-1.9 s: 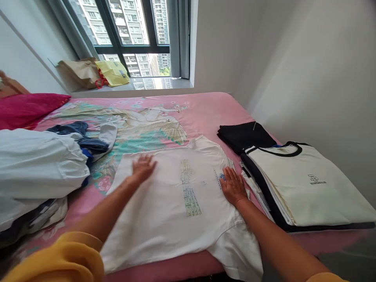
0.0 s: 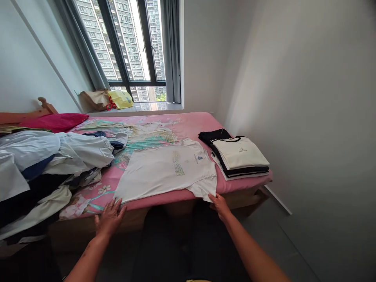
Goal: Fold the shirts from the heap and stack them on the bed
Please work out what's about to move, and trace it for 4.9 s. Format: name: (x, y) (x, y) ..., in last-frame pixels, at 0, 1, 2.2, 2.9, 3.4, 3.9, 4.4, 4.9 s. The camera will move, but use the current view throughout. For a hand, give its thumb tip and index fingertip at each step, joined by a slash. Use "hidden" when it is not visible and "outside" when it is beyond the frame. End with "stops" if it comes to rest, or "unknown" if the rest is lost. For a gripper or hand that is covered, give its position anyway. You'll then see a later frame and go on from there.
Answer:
white printed T-shirt: (167, 169) (168, 170) (168, 180) (166, 170) (167, 171) (168, 171) (169, 170) (171, 172)
left hand: (124, 206)/(121, 199) (115, 200)/(114, 205) (108, 216)/(103, 211) (114, 181)/(111, 181) (121, 186)/(118, 186) (123, 187)/(121, 187) (149, 186)/(154, 182) (127, 188)/(124, 182)
right hand: (209, 194)/(209, 194) (205, 191)/(206, 193) (214, 206)/(212, 208) (205, 163)/(208, 170) (215, 171)/(216, 170) (216, 176)/(215, 172) (199, 179)/(196, 178) (198, 188)/(198, 178)

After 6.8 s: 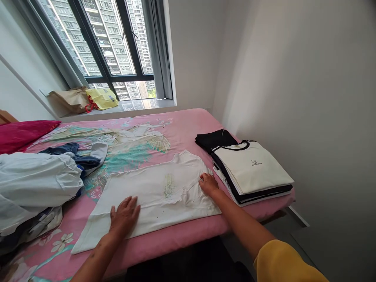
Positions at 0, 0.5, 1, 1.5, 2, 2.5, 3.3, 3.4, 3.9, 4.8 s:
left hand: (138, 205)/(138, 198) (190, 212)/(198, 206) (182, 197)/(181, 190) (181, 197)/(181, 190) (181, 197)/(180, 189) (190, 206)/(193, 195) (193, 187)/(191, 181) (192, 186)/(190, 182) (180, 212)/(191, 207) (133, 223)/(133, 207)
right hand: (201, 180)/(201, 177) (199, 191)/(194, 190) (199, 181)/(194, 179) (199, 182)/(195, 179) (201, 177)/(199, 176) (205, 209)/(203, 197) (228, 203)/(229, 207) (228, 203)/(230, 208) (196, 233)/(192, 213) (189, 207)/(188, 193)

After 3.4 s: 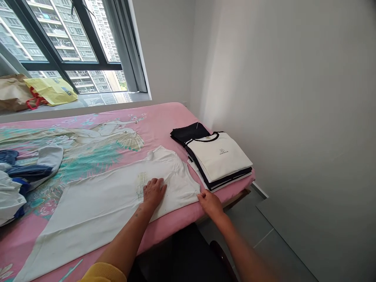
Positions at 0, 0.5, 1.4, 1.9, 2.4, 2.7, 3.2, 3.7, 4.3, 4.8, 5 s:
white printed T-shirt: (120, 205) (123, 203) (131, 205) (135, 201) (127, 204) (125, 205) (125, 207) (118, 209) (87, 225) (71, 236) (81, 232)
left hand: (164, 184)/(163, 180) (152, 213)/(163, 206) (96, 237)/(96, 219) (59, 243)/(58, 230) (64, 245)/(87, 220) (92, 236)/(108, 221) (55, 244)/(64, 239) (34, 253)/(43, 248) (23, 261)/(28, 255) (26, 260)/(34, 252) (31, 262)/(42, 248)
right hand: (199, 195)/(201, 199) (166, 231)/(162, 212) (162, 206)/(162, 192) (160, 198)/(164, 184) (147, 208)/(143, 204) (133, 213)/(131, 211) (121, 222)/(126, 218) (127, 205)/(132, 218) (90, 241)/(91, 252) (34, 274)/(40, 275) (30, 279)/(38, 276)

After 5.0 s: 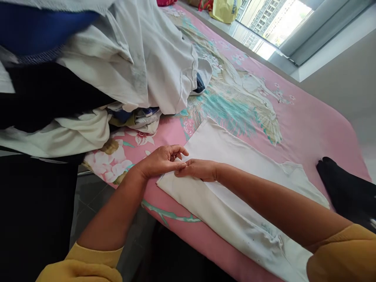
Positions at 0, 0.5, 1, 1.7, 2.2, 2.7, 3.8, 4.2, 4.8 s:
white printed T-shirt: (244, 200) (260, 204) (264, 204) (270, 202) (282, 211) (272, 208) (274, 211) (274, 212) (286, 216)
left hand: (186, 166)/(188, 157) (191, 169)/(191, 157) (190, 168)/(187, 154) (287, 245)/(290, 236) (292, 240)/(297, 233) (226, 213)/(229, 190) (193, 186)/(177, 177) (187, 180)/(178, 172) (225, 213)/(233, 197)
right hand: (174, 176)/(177, 178) (256, 236)/(250, 229) (294, 248)/(284, 242) (330, 248)/(330, 238) (357, 266)/(349, 252) (304, 262)/(301, 242) (295, 260)/(298, 241) (298, 260)/(300, 241) (307, 269)/(303, 243)

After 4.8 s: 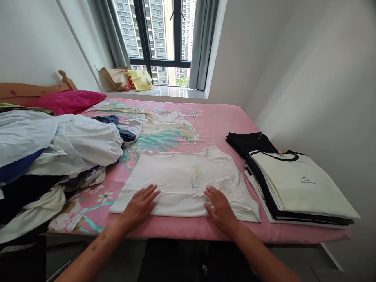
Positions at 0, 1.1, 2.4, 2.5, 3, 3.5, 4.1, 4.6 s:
white printed T-shirt: (188, 184) (183, 189) (186, 195) (185, 195) (184, 194) (182, 192) (179, 190) (180, 188)
left hand: (153, 204)/(159, 192) (148, 154)/(152, 150) unknown
right hand: (208, 205)/(205, 193) (217, 154)/(212, 145) (231, 188)/(225, 185) (230, 187)/(225, 184) (227, 184)/(224, 180) (228, 190)/(227, 188) (229, 174)/(228, 171) (237, 181)/(236, 179)

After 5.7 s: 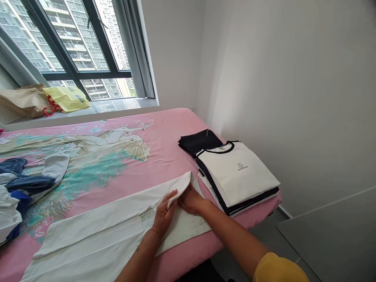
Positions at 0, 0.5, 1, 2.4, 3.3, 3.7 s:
white printed T-shirt: (123, 233) (122, 237) (123, 239) (121, 241) (120, 245) (117, 244)
left hand: (176, 201)/(179, 193) (182, 211)/(186, 201) (183, 212)/(187, 202) (170, 219)/(171, 197) (152, 225)/(164, 226) (160, 219)/(166, 211)
right hand: (176, 202)/(171, 191) (187, 191)/(188, 177) (189, 181)/(186, 174) (181, 196)/(181, 184) (197, 221)/(191, 222) (179, 217)/(174, 209)

